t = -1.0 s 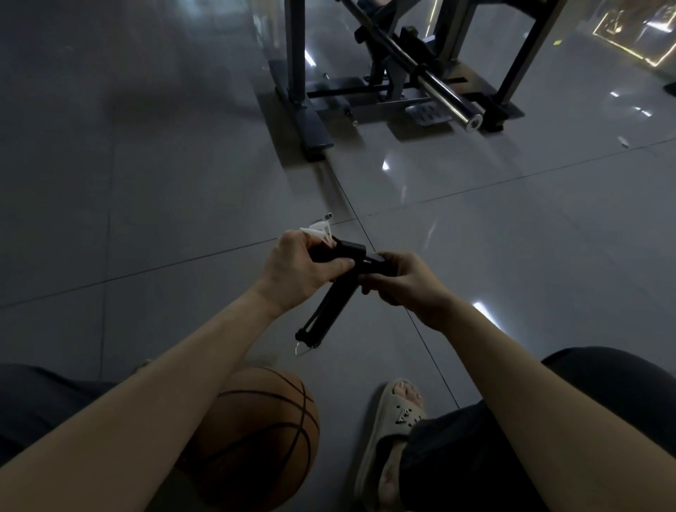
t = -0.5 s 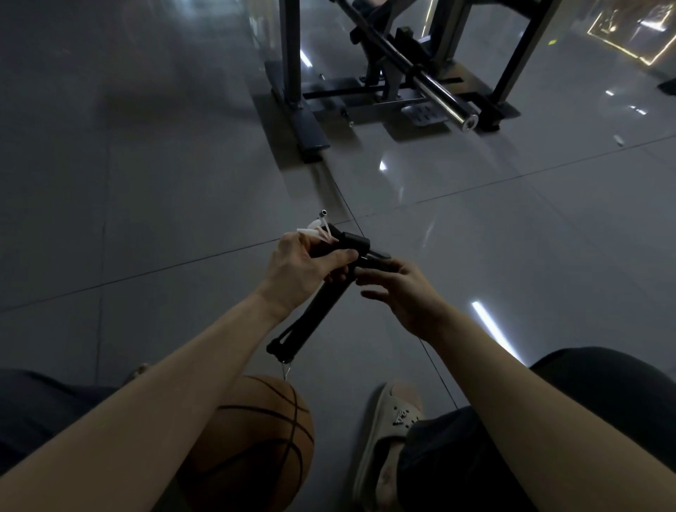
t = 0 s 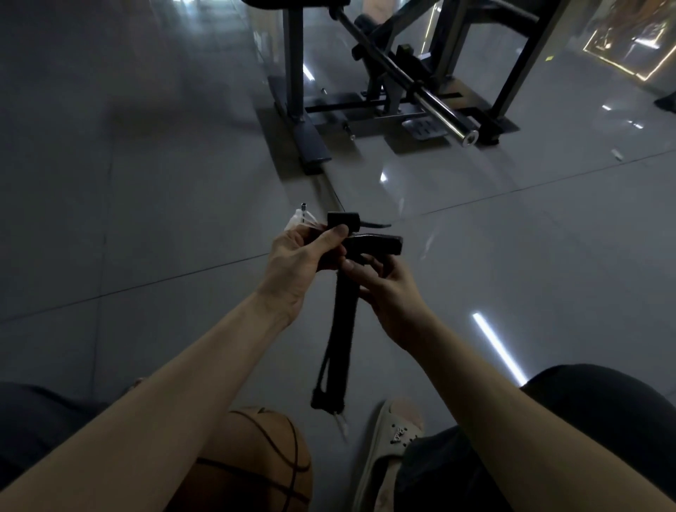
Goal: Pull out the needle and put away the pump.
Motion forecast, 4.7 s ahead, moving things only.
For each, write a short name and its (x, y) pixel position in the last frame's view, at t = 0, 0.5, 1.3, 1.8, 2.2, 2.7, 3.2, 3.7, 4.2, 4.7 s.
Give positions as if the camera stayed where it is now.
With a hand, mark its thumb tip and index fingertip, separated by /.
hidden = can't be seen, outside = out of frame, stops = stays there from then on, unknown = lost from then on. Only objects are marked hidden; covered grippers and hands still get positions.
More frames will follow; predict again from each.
black hand pump: (344, 308) (364, 319) (354, 303) (387, 258) (452, 296) (515, 313) (559, 428) (507, 385) (500, 377) (500, 377)
orange basketball: (245, 470) (245, 470) (245, 470) (245, 470) (245, 470) (245, 470) (245, 470) (245, 470) (245, 470) (354, 409)
left hand: (342, 231)/(344, 243) (350, 242)/(347, 258) (321, 204)/(323, 230) (388, 201)/(376, 195) (487, 254)/(459, 209) (485, 329)/(484, 321) (478, 416)/(470, 397) (459, 411)/(452, 409) (419, 379)/(412, 376) (338, 431)/(297, 428)
right hand: (346, 266)/(346, 249) (341, 266)/(334, 258) (325, 257)/(328, 251) (362, 252)/(376, 222) (443, 276)/(456, 266) (527, 302)/(532, 308) (562, 422)/(559, 431) (513, 375)/(515, 385) (445, 404)/(445, 410) (346, 428)/(354, 490)

